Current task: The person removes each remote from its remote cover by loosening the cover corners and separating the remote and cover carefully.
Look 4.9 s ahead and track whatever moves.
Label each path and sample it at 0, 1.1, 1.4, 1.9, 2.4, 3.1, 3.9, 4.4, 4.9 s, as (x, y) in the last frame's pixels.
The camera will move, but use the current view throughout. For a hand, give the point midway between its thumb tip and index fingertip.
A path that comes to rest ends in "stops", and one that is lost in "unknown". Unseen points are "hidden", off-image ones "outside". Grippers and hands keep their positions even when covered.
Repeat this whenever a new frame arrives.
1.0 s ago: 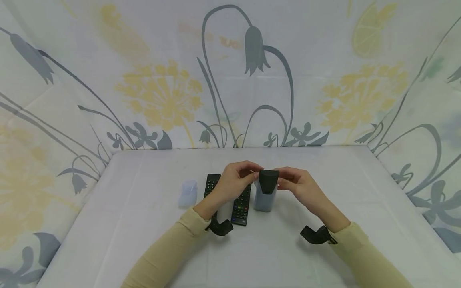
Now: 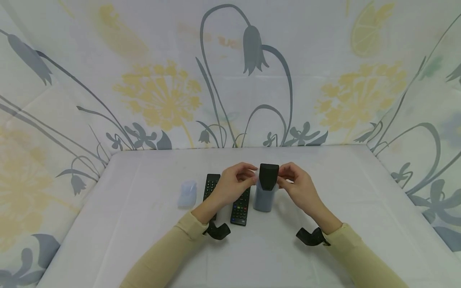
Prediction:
left hand: (258, 173) (258, 179) (259, 179) (258, 179) (258, 181) (258, 185) (258, 190) (258, 193) (257, 195)
right hand: (277, 176) (276, 180) (277, 178) (277, 178) (277, 180) (275, 184) (276, 191) (276, 195) (276, 196)

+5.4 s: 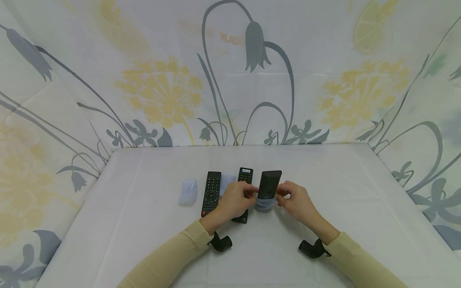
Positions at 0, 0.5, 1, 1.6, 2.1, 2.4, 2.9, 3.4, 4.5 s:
black remote control: (268, 190) (268, 190) (268, 189) (268, 186) (270, 185) (270, 185) (272, 185) (276, 183) (276, 178)
translucent light blue remote cover: (264, 204) (264, 204) (264, 204) (265, 203) (266, 204) (266, 204) (266, 204) (266, 204) (253, 175)
left hand: (258, 194) (258, 196) (258, 196) (259, 195) (260, 195) (260, 195) (261, 195) (262, 192) (257, 179)
right hand: (276, 195) (275, 196) (274, 196) (276, 192) (281, 180) (282, 173) (280, 174) (286, 170) (295, 169)

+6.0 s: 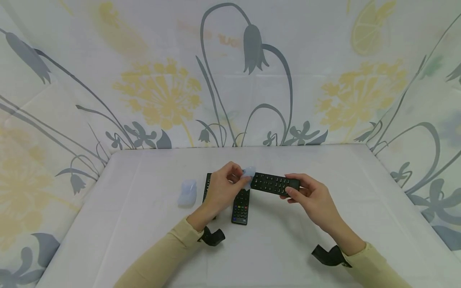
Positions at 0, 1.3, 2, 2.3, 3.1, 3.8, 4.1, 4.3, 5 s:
translucent light blue remote cover: (247, 177) (241, 176) (240, 177) (240, 178) (240, 180) (238, 185) stops
left hand: (247, 177) (235, 176) (232, 177) (230, 177) (230, 180) (235, 179) (232, 178) (230, 178) (228, 177)
right hand: (286, 183) (294, 183) (296, 184) (297, 184) (298, 186) stops

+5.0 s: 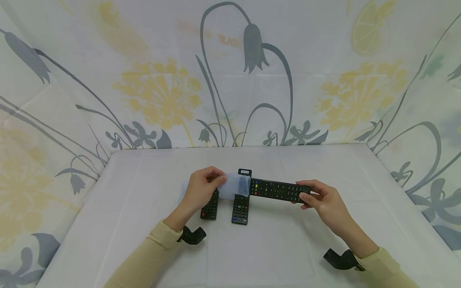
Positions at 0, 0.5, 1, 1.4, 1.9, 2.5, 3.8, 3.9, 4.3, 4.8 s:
black remote control: (277, 190) (279, 191) (280, 190) (282, 190) (283, 190) (289, 185) (298, 192) (296, 192) (289, 191) (284, 199)
translucent light blue remote cover: (236, 184) (235, 184) (236, 184) (236, 182) (234, 180) (234, 179) (255, 188) (256, 188) (257, 187) (261, 192)
left hand: (228, 177) (227, 177) (226, 177) (225, 176) (224, 174) (225, 172) (257, 176) (258, 175) (259, 173) (264, 175)
right hand: (298, 189) (301, 189) (302, 188) (304, 188) (306, 188) (313, 184) (321, 171) (318, 170) (304, 165) (291, 169)

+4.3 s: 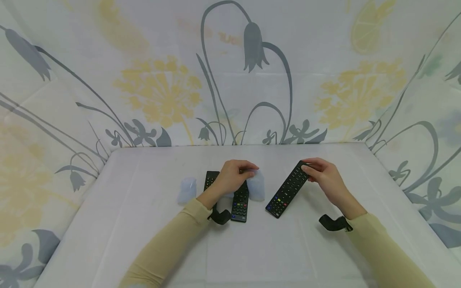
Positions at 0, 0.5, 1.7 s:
right hand: (303, 164) (290, 168) unknown

